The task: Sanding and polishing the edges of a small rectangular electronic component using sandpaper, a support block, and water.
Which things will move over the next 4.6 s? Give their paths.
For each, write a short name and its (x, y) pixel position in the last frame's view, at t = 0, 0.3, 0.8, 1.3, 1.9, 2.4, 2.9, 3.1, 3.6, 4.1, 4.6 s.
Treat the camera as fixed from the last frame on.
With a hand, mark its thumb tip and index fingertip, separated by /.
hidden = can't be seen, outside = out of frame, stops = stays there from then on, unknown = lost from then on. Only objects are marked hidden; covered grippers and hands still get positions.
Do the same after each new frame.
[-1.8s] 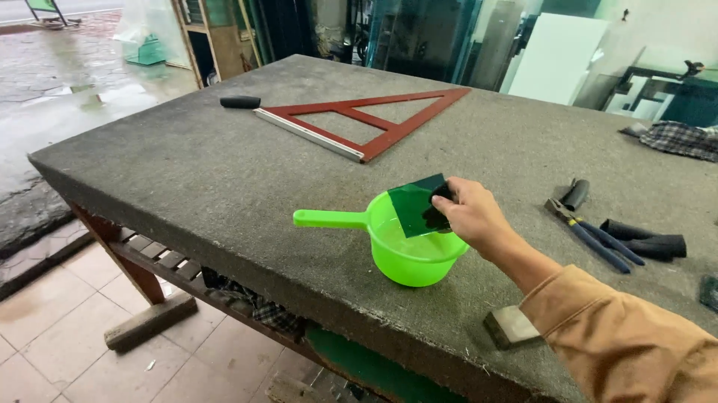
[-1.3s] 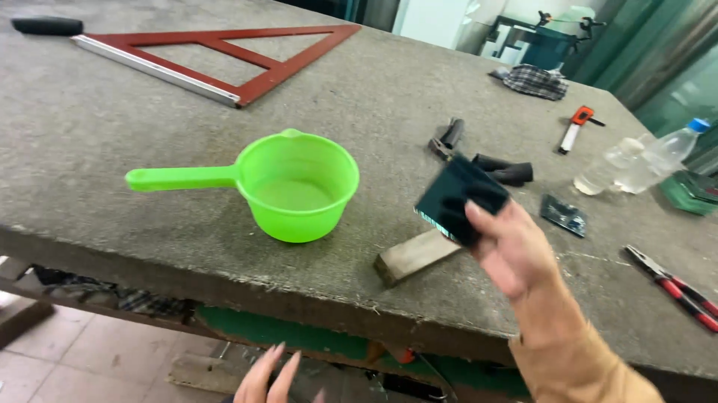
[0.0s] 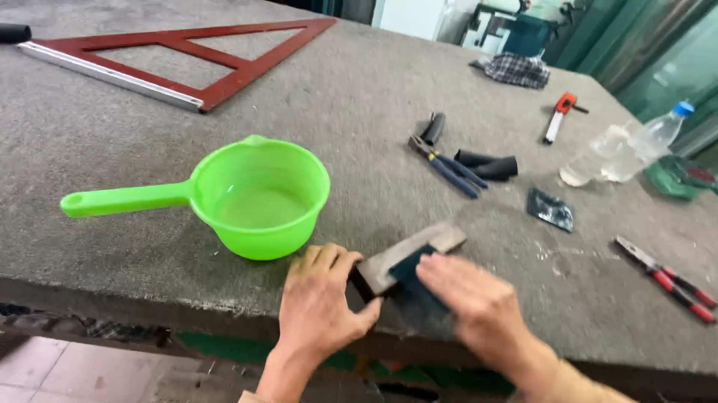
small dark green glass square: (421, 278) (434, 258) (414, 274) (419, 264) (413, 283) (417, 270) (437, 251) (436, 260) (420, 268) stops
right hand: (473, 303)/(418, 271) (464, 291)/(430, 251) (448, 293)/(415, 271) (446, 281)/(420, 258) (445, 288)/(413, 267) (436, 278)/(422, 265) (440, 253)/(441, 236) (427, 302)/(444, 241) (470, 293)/(419, 265) (460, 293)/(420, 271) (469, 290)/(421, 266)

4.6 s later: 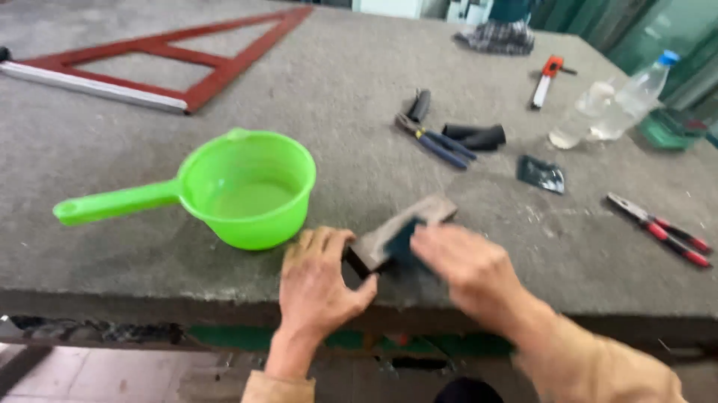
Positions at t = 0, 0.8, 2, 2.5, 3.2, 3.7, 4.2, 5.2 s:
small dark green glass square: (408, 246) (410, 250) (264, 187) (272, 187) (256, 193) (358, 151) (432, 229) hidden
left hand: (373, 280)/(353, 242) (371, 282)/(350, 246) (373, 284)/(349, 256) (348, 247)/(349, 252) (372, 274)/(354, 261) (376, 283)/(353, 253) (374, 281)/(350, 250) (380, 296)/(361, 244)
right hand: (461, 263)/(413, 244) (451, 262)/(412, 248) (261, 177)/(256, 170) (275, 187)/(268, 161) (264, 199)/(269, 191) (365, 167)/(367, 136) (438, 239)/(429, 225) unknown

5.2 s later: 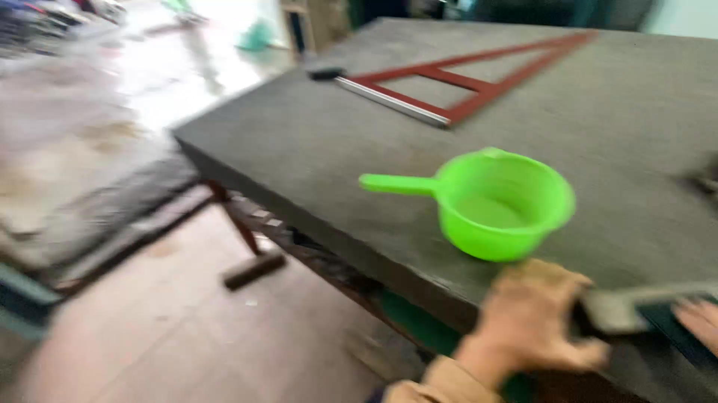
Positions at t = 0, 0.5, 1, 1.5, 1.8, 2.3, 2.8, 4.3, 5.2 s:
small dark green glass square: hidden (704, 321) (659, 354) (669, 343) (692, 325) outside (685, 323) outside (694, 351)
left hand: (605, 355)/(591, 291) (601, 350)/(582, 289) (598, 352)/(584, 295) (597, 349)/(581, 295) stops

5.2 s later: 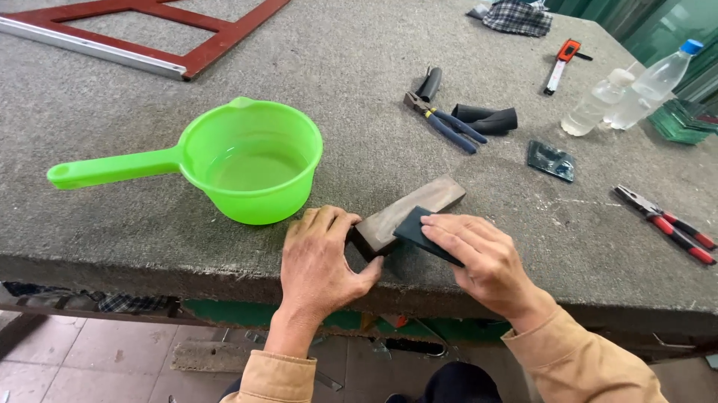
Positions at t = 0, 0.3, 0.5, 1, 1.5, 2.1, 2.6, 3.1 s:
small dark green glass square: (427, 235) (459, 189) (459, 188) (453, 188) (432, 202) (458, 183) (456, 204) (428, 212)
right hand: (439, 241)/(424, 232) (453, 192)/(452, 188) (439, 196)/(441, 199) (434, 200)/(450, 212) (424, 196)/(432, 206) (441, 189)/(450, 203) (437, 201)/(444, 206) (451, 216)/(430, 208)

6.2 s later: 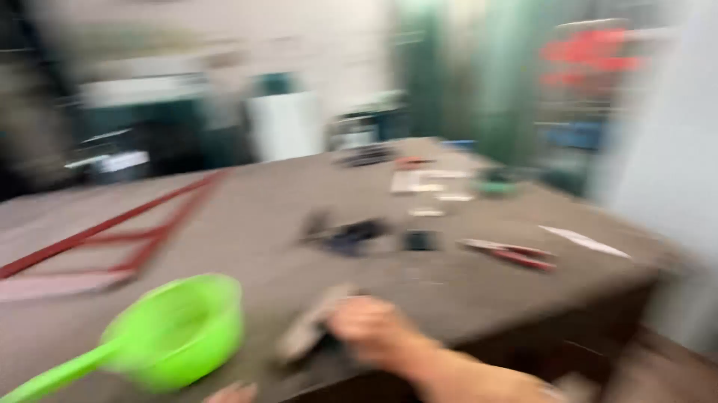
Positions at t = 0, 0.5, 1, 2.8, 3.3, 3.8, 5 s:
small dark green glass square: hidden (229, 294) (170, 341) (311, 345) (293, 375) (298, 372) (299, 332)
right hand: (346, 334)/(328, 326) (253, 295)/(237, 282) (161, 327)/(149, 315) (333, 336)/(318, 341) (329, 348)/(298, 354) (325, 346)/(299, 345) (316, 350)/(297, 338)

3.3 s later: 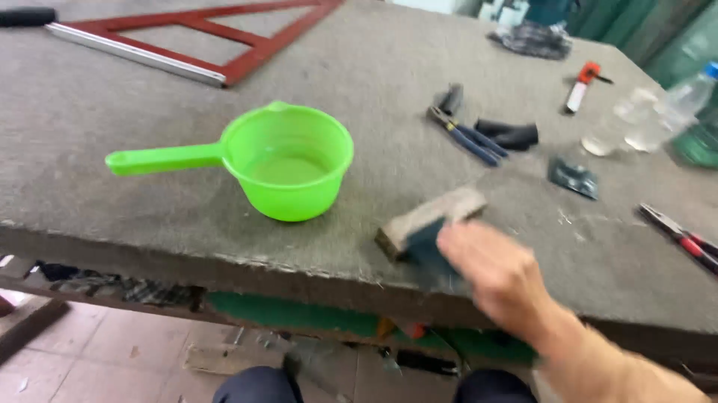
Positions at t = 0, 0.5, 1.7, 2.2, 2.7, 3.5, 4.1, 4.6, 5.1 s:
small dark green glass square: (433, 249) (441, 248) (457, 211) (439, 228) (437, 245) (466, 221) (462, 226) hidden hidden
right hand: (486, 244)/(447, 232) (482, 239)/(453, 224) (469, 237)/(451, 216) (474, 245)/(449, 221) (466, 244)/(451, 222) (474, 222)/(492, 194) (502, 262)/(474, 217) unknown

